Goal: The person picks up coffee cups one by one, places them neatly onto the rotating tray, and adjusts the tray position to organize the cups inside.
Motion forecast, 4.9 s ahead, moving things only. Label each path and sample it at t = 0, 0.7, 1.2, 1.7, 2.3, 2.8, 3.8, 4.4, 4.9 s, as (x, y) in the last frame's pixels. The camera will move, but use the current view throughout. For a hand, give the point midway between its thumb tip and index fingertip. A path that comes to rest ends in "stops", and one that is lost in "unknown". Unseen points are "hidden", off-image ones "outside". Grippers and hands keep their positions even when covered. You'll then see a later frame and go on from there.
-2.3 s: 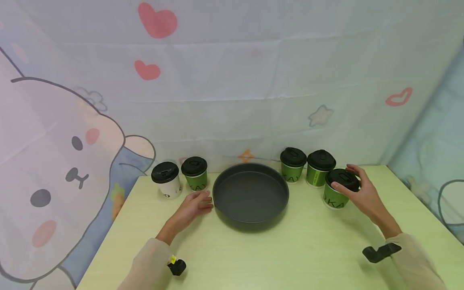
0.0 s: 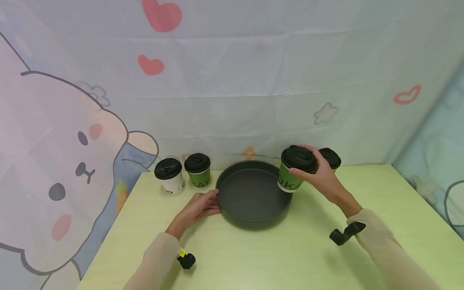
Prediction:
green lettered coffee cup with black lid: (294, 168) (254, 180) (239, 188) (232, 191) stops
right hand: (290, 157) (249, 167) (232, 175) (226, 180) (225, 181) (262, 169) (284, 188) stops

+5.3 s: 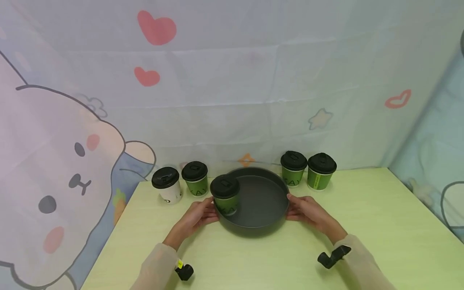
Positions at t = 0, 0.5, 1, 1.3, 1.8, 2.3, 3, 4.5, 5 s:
green coffee cup with black lid: (320, 171) (320, 171) (320, 171) (320, 171) (320, 171) (320, 171) (319, 170) (314, 157) (281, 175)
right hand: (281, 198) (281, 204) (284, 205) (298, 195) (315, 167) (310, 157) (311, 160) (305, 148) (272, 165)

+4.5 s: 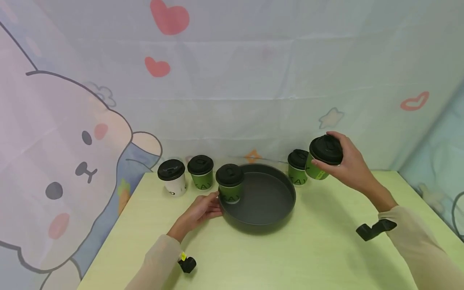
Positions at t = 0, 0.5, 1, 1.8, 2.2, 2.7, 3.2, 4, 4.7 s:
green coffee cup with black lid: (323, 157) (288, 174) (266, 193) (247, 202) (245, 203) (243, 203) (245, 203) (245, 203) (241, 201)
right hand: (314, 148) (279, 163) (256, 181) (238, 192) (236, 192) (235, 191) (237, 191) (289, 185) (286, 196)

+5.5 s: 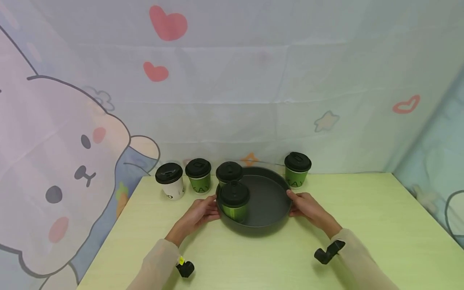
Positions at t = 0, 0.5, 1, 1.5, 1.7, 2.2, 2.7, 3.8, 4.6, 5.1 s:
green lettered coffee cup with black lid: (297, 169) (297, 169) (297, 169) (297, 169) (297, 169) (296, 169) (295, 169) (290, 170) (262, 200) (257, 203)
right hand: (281, 194) (281, 206) (289, 192) (301, 157) (296, 153) (289, 156) (289, 157) (283, 158) (252, 187) (246, 192)

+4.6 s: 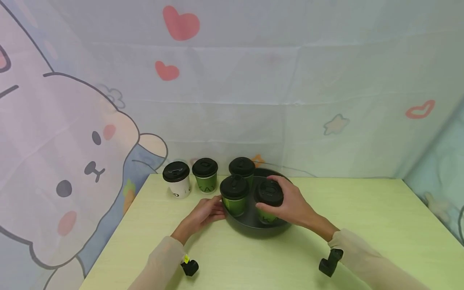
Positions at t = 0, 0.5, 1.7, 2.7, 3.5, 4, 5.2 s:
green lettered coffee cup with black lid: (242, 174) (242, 174) (242, 174) (243, 173) (256, 171) (264, 171) (276, 176)
green coffee cup with black lid: (235, 196) (235, 196) (235, 196) (234, 194) (234, 181) (239, 176) (249, 172)
green lettered coffee cup with black lid: (268, 201) (263, 205) (262, 207) (260, 209) (244, 203) (238, 199) (234, 188)
right hand: (258, 188) (253, 193) (253, 193) (289, 196) (290, 199) (290, 209) (290, 202)

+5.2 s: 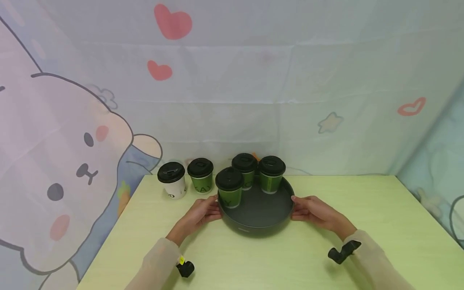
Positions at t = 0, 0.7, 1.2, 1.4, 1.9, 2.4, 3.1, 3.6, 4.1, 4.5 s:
white coffee cup with black lid: (173, 180) (173, 180) (173, 180) (173, 180) (173, 180) (175, 180) (173, 183) (180, 183) (208, 189) (230, 191)
left hand: (218, 197) (219, 197) (208, 190) (194, 176) (173, 163) (176, 167) (174, 170) (181, 170) (208, 174) (231, 178)

